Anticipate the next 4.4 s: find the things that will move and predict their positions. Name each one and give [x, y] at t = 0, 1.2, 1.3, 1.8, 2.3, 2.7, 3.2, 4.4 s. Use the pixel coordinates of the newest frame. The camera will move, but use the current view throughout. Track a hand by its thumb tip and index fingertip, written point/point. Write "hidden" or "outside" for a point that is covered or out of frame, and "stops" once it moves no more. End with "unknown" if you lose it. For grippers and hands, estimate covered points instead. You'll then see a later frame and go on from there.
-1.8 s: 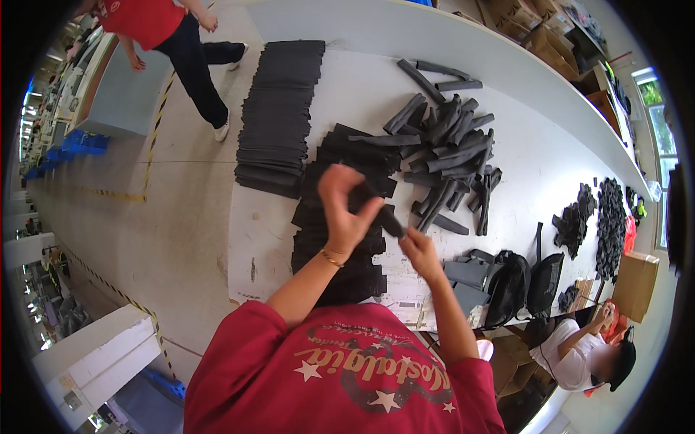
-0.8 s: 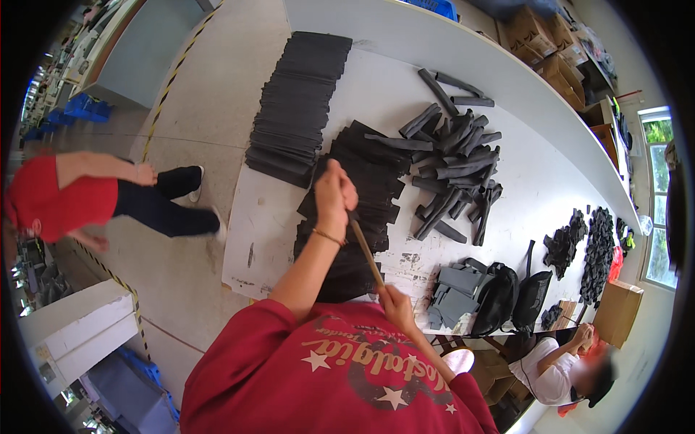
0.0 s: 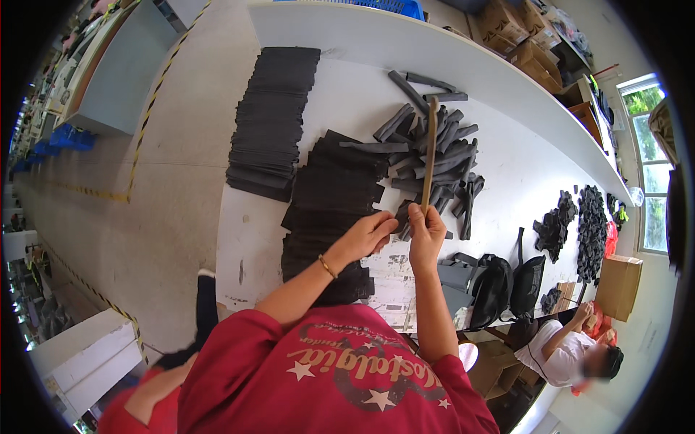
wooden stick: [428, 179] [506, 131] [482, 155] [408, 219] [405, 220] [395, 222] [349, 217] [374, 270]
dark gray fabric tube: [402, 218] [447, 113] [433, 97] stops
dark gray fabric tube: hidden hidden hidden hidden [345, 193] [353, 203] [345, 217] [355, 218]
left hand: [396, 224]/[394, 233] [371, 208]/[369, 212] [349, 183]/[347, 181] [355, 196]/[354, 192] [352, 195]/[350, 192] [370, 202]/[368, 199] [337, 201]/[345, 200] [359, 192]/[375, 204]
right hand: [414, 206]/[412, 215] [499, 146]/[492, 153] [476, 181]/[472, 181] [433, 246]/[433, 241] [431, 245]/[431, 240] [416, 242]/[415, 236] [365, 249]/[364, 238] [391, 309]/[388, 308]

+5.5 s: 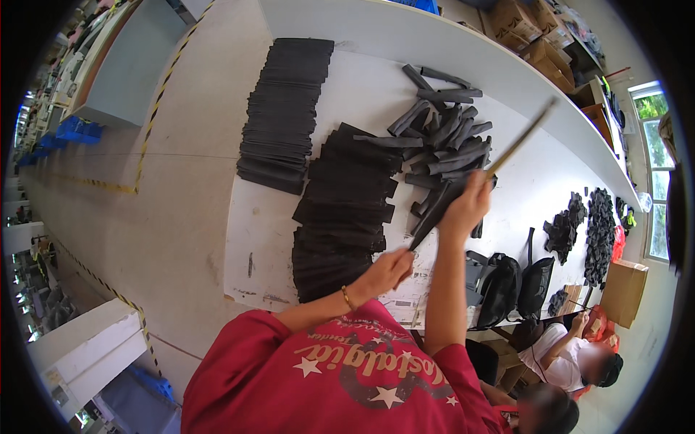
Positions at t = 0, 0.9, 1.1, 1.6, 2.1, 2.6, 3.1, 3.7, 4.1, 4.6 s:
wooden stick: [508, 153] [498, 119] [434, 169] [414, 223] [360, 208] [376, 260] [368, 283] [428, 179] [535, 129] [419, 212]
dark gray fabric tube: [437, 214] [450, 111] [450, 111] [450, 111] [450, 111] [450, 111] [450, 111] hidden hidden hidden
dark gray fabric tube: hidden hidden hidden [356, 195] [358, 208] [362, 222] [333, 213] [405, 210] [490, 127] [463, 90]
left hand: [411, 257]/[405, 271] [372, 188]/[369, 184] [368, 198]/[365, 195] [370, 193]/[371, 190] [352, 194]/[360, 194] [358, 179]/[360, 188] [305, 153]/[316, 168] [393, 201]/[397, 208] [393, 247]/[388, 259] [362, 194]/[360, 192]
right hand: [479, 171]/[468, 178] [492, 149]/[488, 147] [454, 204]/[450, 201] [443, 240]/[439, 240] [380, 245]/[378, 232] [383, 284]/[378, 281] [388, 314]/[386, 319] [416, 216]/[416, 223] [514, 136]/[513, 134] [443, 239]/[442, 234]

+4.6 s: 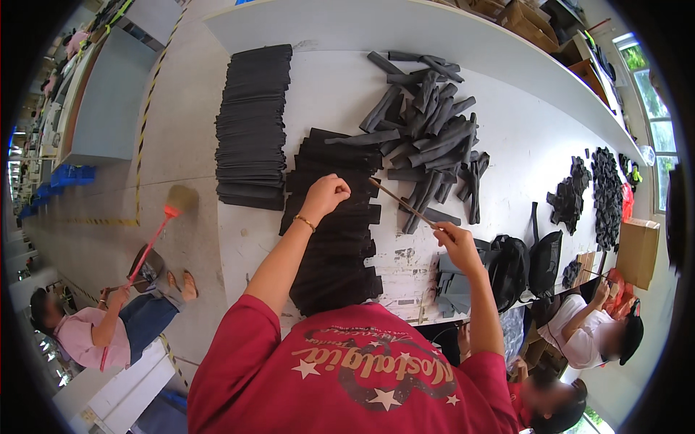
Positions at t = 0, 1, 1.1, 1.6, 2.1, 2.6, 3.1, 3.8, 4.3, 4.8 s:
wooden stick: [409, 208] [410, 225] [404, 224] [347, 205] [368, 268] [366, 267] [408, 188] [448, 154] [442, 149] [413, 208]
dark gray fabric tube: hidden [348, 198] [356, 208] [343, 212] [341, 225] [333, 212] [368, 226] [406, 219] [419, 103] [419, 103]
left hand: [348, 197]/[346, 194] [358, 197]/[357, 194] [373, 209]/[371, 205] [339, 206]/[352, 205] [331, 187]/[339, 197] [318, 182]/[330, 198] [336, 189]/[346, 199] [399, 240]/[398, 255] [354, 192]/[352, 186] [350, 188]/[350, 184]
right hand: [438, 234]/[437, 228] [439, 249]/[437, 242] [427, 246]/[424, 236] [371, 246]/[368, 236] [382, 297]/[379, 299] [386, 305]/[385, 311] [383, 242]/[387, 241] [421, 195]/[425, 192] [451, 180]/[449, 176] [449, 228]/[448, 223]

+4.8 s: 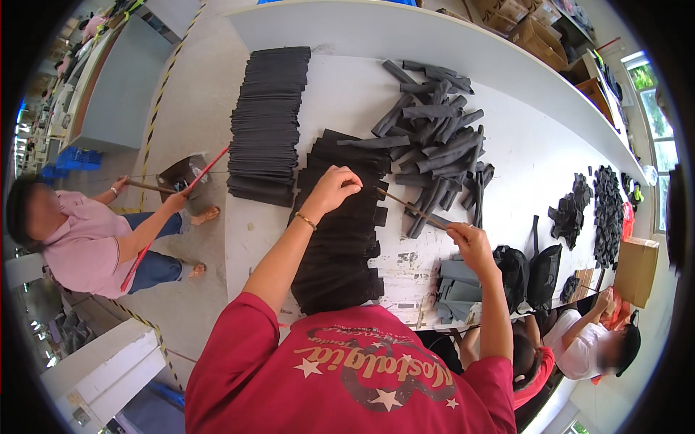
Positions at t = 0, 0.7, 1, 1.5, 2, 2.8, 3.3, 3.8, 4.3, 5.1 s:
wooden stick: [417, 212] [350, 210] [362, 263] [370, 268] [422, 221] [500, 113] [405, 160] [469, 134] [437, 171] [434, 198]
dark gray fabric tube: [350, 190] [349, 215] [335, 223] [336, 216] [355, 225] [449, 191] [374, 213] [401, 210] [409, 221] hidden
left hand: [358, 189]/[357, 186] [337, 199]/[350, 200] [317, 179]/[327, 184] [343, 202]/[355, 210] [332, 183]/[343, 191] [389, 277]/[386, 290] [362, 181]/[369, 181] [406, 237]/[406, 255] [409, 252]/[403, 268] [360, 182]/[358, 182]
right hand: [451, 232]/[450, 228] [367, 250]/[367, 239] [373, 289]/[367, 284] [389, 301]/[383, 299] [394, 283]/[403, 271] [484, 131]/[474, 139] [397, 205]/[400, 201] [450, 158]/[443, 163] [408, 208]/[416, 210] [451, 230]/[446, 227]

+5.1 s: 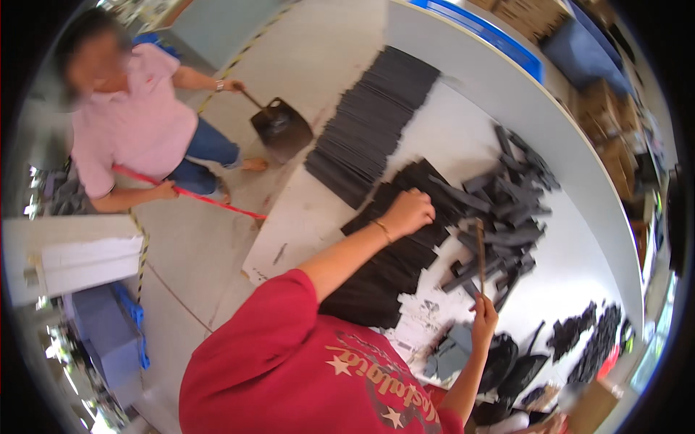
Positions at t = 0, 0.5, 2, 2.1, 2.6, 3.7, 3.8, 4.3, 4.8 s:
wooden stick: [481, 266] [456, 275] [403, 343] [435, 290] [509, 238] [587, 224] [563, 217] [460, 270] [433, 276]
dark gray fabric tube: hidden [426, 230] [386, 257] [392, 234] [458, 275] [569, 205] [554, 189] stops
dark gray fabric tube: hidden hidden hidden hidden hidden hidden hidden [406, 221] [430, 265]
left hand: [429, 220]/[427, 219] [433, 228]/[437, 228] [379, 185]/[384, 201] [388, 200]/[396, 213] [446, 290]/[438, 298] [437, 278]/[436, 283] [434, 235]/[435, 230] [417, 222]/[416, 217] [445, 263]/[450, 246]
right hand: [481, 300]/[477, 296] [471, 311]/[471, 304] [409, 371]/[410, 372] [421, 331]/[431, 326] [480, 262]/[476, 272] [572, 235]/[561, 233] [548, 242]/[542, 239] [478, 300]/[482, 294] [433, 293]/[431, 292]

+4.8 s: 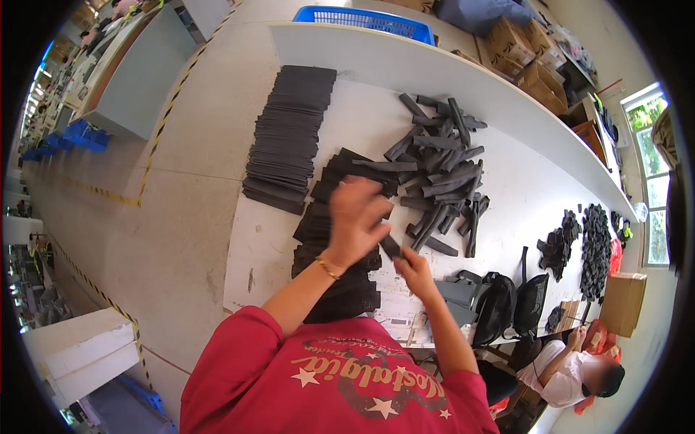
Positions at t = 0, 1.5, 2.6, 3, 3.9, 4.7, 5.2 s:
wooden stick: [389, 244] [385, 221] [430, 190] [455, 159] [416, 238] [420, 250] [354, 231]
dark gray fabric tube: [382, 237] [379, 252] [392, 247] [420, 229] [433, 119] stops
dark gray fabric tube: hidden hidden hidden hidden [355, 213] [366, 222] [354, 231]
left hand: [389, 224]/[384, 206] [375, 224]/[379, 235] [399, 220]/[401, 218] [374, 193]/[377, 198] [365, 211]/[363, 208] [378, 222]/[376, 219] [347, 214]/[357, 214]
right hand: [396, 259]/[394, 259] [381, 266]/[388, 258] [404, 231]/[413, 222] [437, 201]/[443, 198] [441, 255]/[440, 249] [444, 270]/[443, 259] [373, 261]/[369, 255]

